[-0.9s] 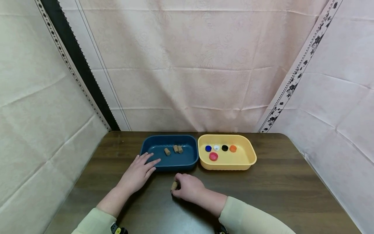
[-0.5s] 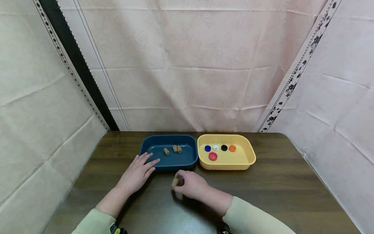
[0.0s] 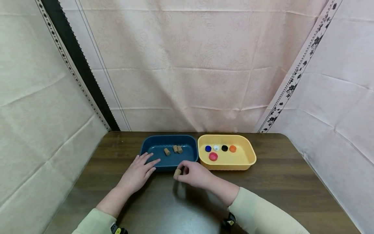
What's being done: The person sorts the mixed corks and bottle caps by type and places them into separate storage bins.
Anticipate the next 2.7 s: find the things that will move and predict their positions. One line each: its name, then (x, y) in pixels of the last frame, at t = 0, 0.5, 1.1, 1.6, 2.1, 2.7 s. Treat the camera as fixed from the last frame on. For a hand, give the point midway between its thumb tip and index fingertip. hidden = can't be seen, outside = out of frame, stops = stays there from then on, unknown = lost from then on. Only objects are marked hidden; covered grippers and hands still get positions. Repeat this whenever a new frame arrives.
tan cork: (177, 174) (176, 162) (175, 145) (175, 152) (174, 156) hidden
right hand: (174, 174) (174, 162) (173, 145) (172, 152) (172, 156) unknown

